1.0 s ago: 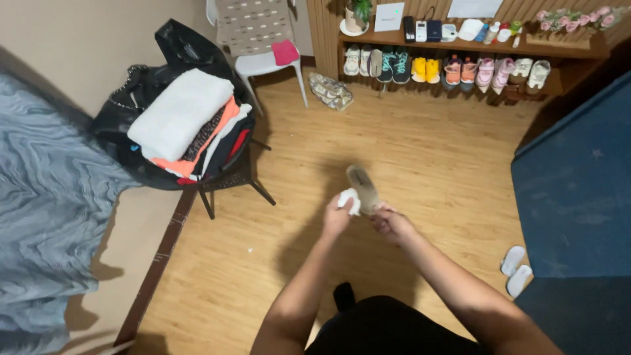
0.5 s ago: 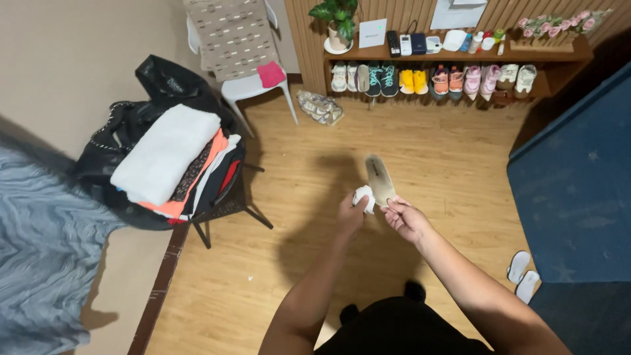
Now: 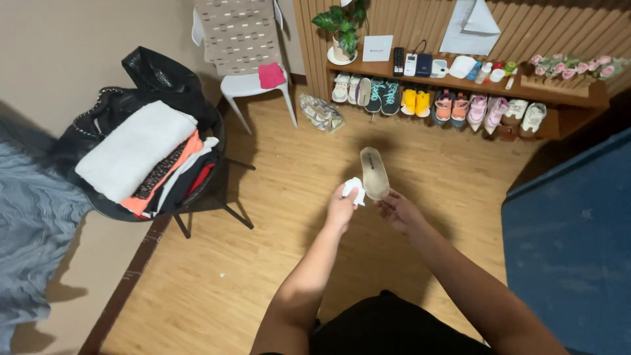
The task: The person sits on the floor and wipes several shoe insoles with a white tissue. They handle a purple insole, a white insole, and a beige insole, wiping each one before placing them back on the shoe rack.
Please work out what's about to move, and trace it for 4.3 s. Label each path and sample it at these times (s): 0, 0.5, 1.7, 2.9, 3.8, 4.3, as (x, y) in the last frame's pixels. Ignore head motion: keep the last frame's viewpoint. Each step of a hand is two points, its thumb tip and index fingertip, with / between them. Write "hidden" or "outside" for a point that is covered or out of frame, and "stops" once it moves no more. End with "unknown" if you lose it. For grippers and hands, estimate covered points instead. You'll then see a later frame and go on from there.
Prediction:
beige insole: (374, 173) (399, 151) (398, 101) (384, 95) (360, 94) (357, 96)
crumpled white tissue: (354, 190) (382, 170) (385, 116) (374, 106) (366, 102) (367, 103)
left hand: (356, 189)/(353, 184) (384, 166)/(382, 165) (389, 114)/(384, 114) (375, 103)/(371, 104) (366, 101)/(364, 100) (367, 102)/(365, 102)
right hand: (383, 195)/(385, 191) (404, 173)/(407, 169) (404, 123)/(407, 122) (386, 117)/(386, 118) (364, 110)/(366, 109) (364, 107)/(365, 105)

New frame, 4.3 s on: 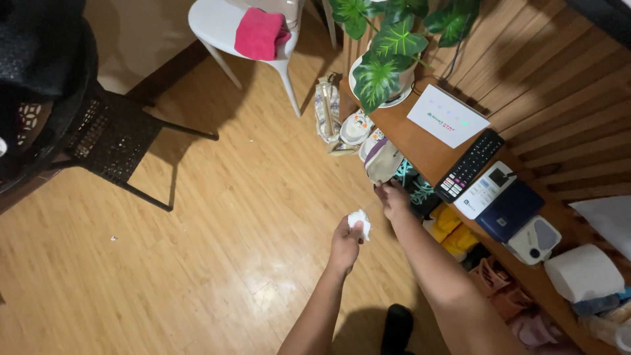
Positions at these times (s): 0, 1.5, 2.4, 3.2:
crumpled white tissue: (360, 223) (292, 310) outside outside
left hand: (359, 222)/(361, 215) (289, 323)/(279, 308) outside outside
right hand: (384, 184)/(390, 179) (303, 309)/(304, 283) outside/(396, 350) outside

